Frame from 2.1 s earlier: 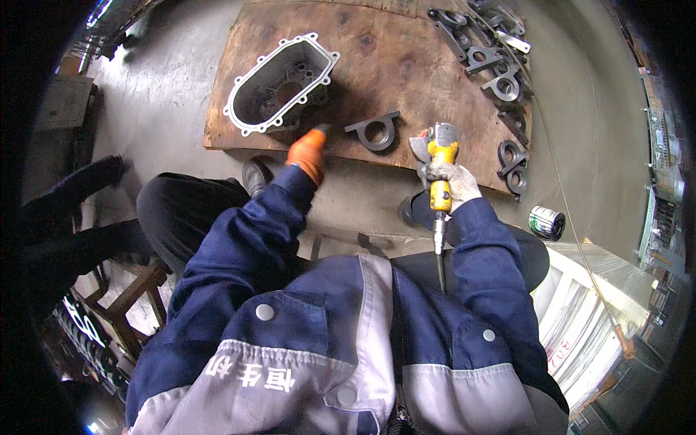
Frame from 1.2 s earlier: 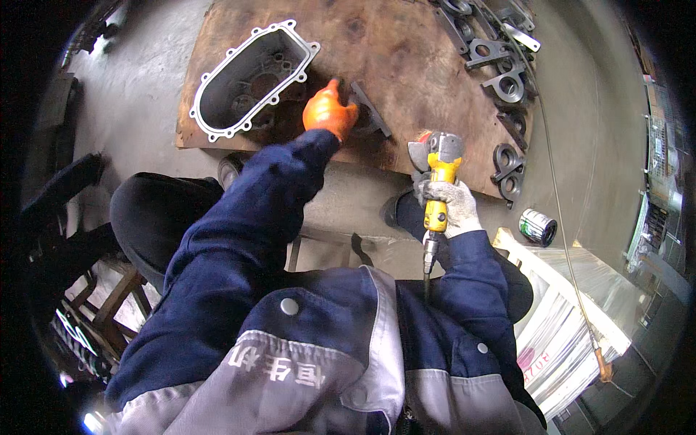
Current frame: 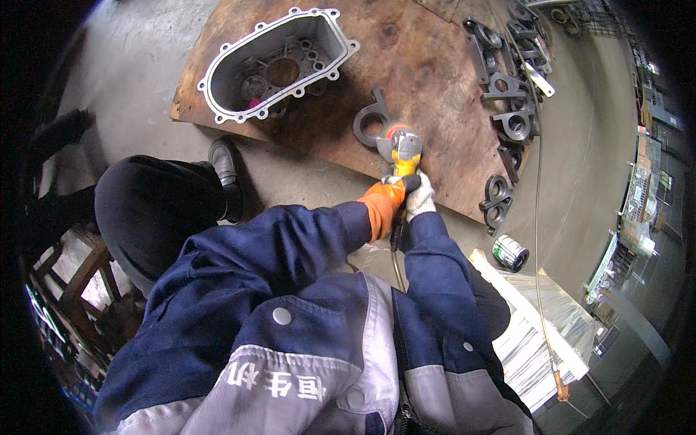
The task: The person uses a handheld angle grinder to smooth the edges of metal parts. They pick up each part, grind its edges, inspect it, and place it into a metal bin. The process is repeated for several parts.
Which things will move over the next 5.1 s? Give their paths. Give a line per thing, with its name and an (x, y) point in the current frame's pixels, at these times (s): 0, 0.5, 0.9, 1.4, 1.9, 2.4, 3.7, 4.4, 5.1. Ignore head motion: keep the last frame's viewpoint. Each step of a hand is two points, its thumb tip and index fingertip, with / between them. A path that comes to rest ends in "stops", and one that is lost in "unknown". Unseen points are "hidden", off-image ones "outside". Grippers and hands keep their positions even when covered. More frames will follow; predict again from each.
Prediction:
yellow pneumatic angle grinder: (405, 163) (396, 143) (380, 160) (378, 164) (528, 231) (531, 252) (532, 244) (504, 184) (499, 194)
dark metal bearing bracket: (373, 122) (373, 122) (373, 122) (373, 122) (375, 118) (368, 115) (375, 155) (42, 279) (55, 319)
left hand: (416, 175)/(418, 182) (409, 160)/(406, 166) (396, 164)/(402, 171) (391, 171)/(397, 179) (381, 169)/(381, 136) (365, 126)/(371, 119) (403, 226)/(403, 161) unknown
right hand: (413, 167)/(395, 164) (409, 146)/(390, 143) (389, 160)/(375, 160) (384, 164)/(369, 164) (513, 244)/(513, 217) (529, 256)/(519, 234) (527, 245)/(523, 231) (498, 132)/(484, 137) (465, 107)/(452, 114)

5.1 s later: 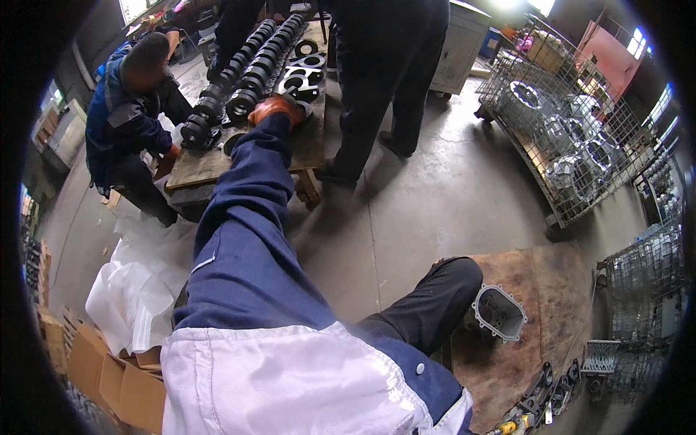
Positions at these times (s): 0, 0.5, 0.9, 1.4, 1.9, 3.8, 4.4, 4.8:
yellow pneumatic angle grinder: (513, 425) (508, 432) outside outside outside (485, 418) (476, 407) (487, 385)
left hand: (302, 113)/(277, 104) (345, 112)/(324, 94) (534, 291)/(549, 271) (482, 359)/(485, 350) (505, 378)/(516, 367) (476, 422)/(465, 426) (485, 412)/(466, 411) (493, 394)/(474, 393)
right hand: (533, 384)/(526, 384) (516, 429)/(515, 423) outside outside outside (486, 417)/(485, 414) (468, 415)/(465, 406) (479, 387)/(477, 384)

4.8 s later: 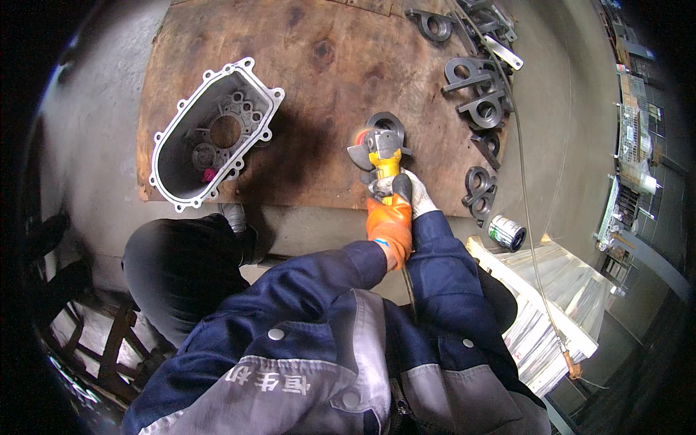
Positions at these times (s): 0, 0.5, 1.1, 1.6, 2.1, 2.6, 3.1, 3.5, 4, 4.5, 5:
yellow pneumatic angle grinder: (386, 166) (424, 170) (396, 143) (457, 191) (517, 250) (508, 245) (520, 250) (513, 252) (510, 247) (505, 244) (502, 244)
dark metal bearing bracket: (384, 129) (384, 129) (384, 129) (384, 129) (378, 129) (331, 151) (272, 146) (238, 129) (254, 103) stops
silver cast gearbox housing: (215, 135) (215, 135) (215, 135) (215, 135) (215, 135) (215, 135) (215, 135) (215, 135) (215, 135) (224, 114) (266, 100)
left hand: (405, 183)/(385, 196) (434, 190)/(405, 198) (411, 164)/(393, 176) (418, 200)/(392, 191) (344, 142)/(344, 133) (316, 172)/(316, 172) (236, 158)/(235, 146) (196, 111)/(208, 103) (227, 134)/(206, 142) (232, 160)/(231, 156) (225, 106)/(219, 108)
right hand: (379, 182)/(374, 171) (423, 173)/(413, 171) (396, 149)/(384, 149) (450, 194)/(446, 187) (513, 255)/(501, 232) (503, 246)/(494, 230) (513, 254)/(508, 233) (507, 258)/(502, 238) (501, 252)/(498, 234) (494, 251)/(490, 236) (492, 253)/(485, 238)

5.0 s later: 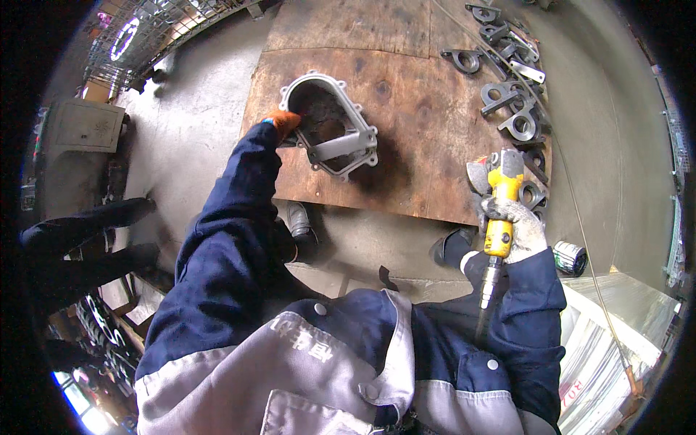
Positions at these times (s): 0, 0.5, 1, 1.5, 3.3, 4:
yellow pneumatic angle grinder: (503, 199) (492, 193) (486, 192) (482, 191) (350, 159) (386, 166)
dark metal bearing bracket: (339, 147) (357, 139) (356, 138) (363, 142) (335, 149) (335, 149)
silver cast gearbox housing: (328, 125) (352, 119) stops
left hand: (298, 125)/(294, 128) (342, 141)/(323, 112) (347, 168)/(350, 162) (354, 147)/(354, 134) (365, 171)/(379, 186) (396, 183)/(401, 201)
right hand: (492, 206)/(489, 198) (483, 202)/(478, 193) (478, 200)/(471, 189) (473, 201)/(466, 185) (345, 178)/(342, 171) (381, 178)/(378, 176)

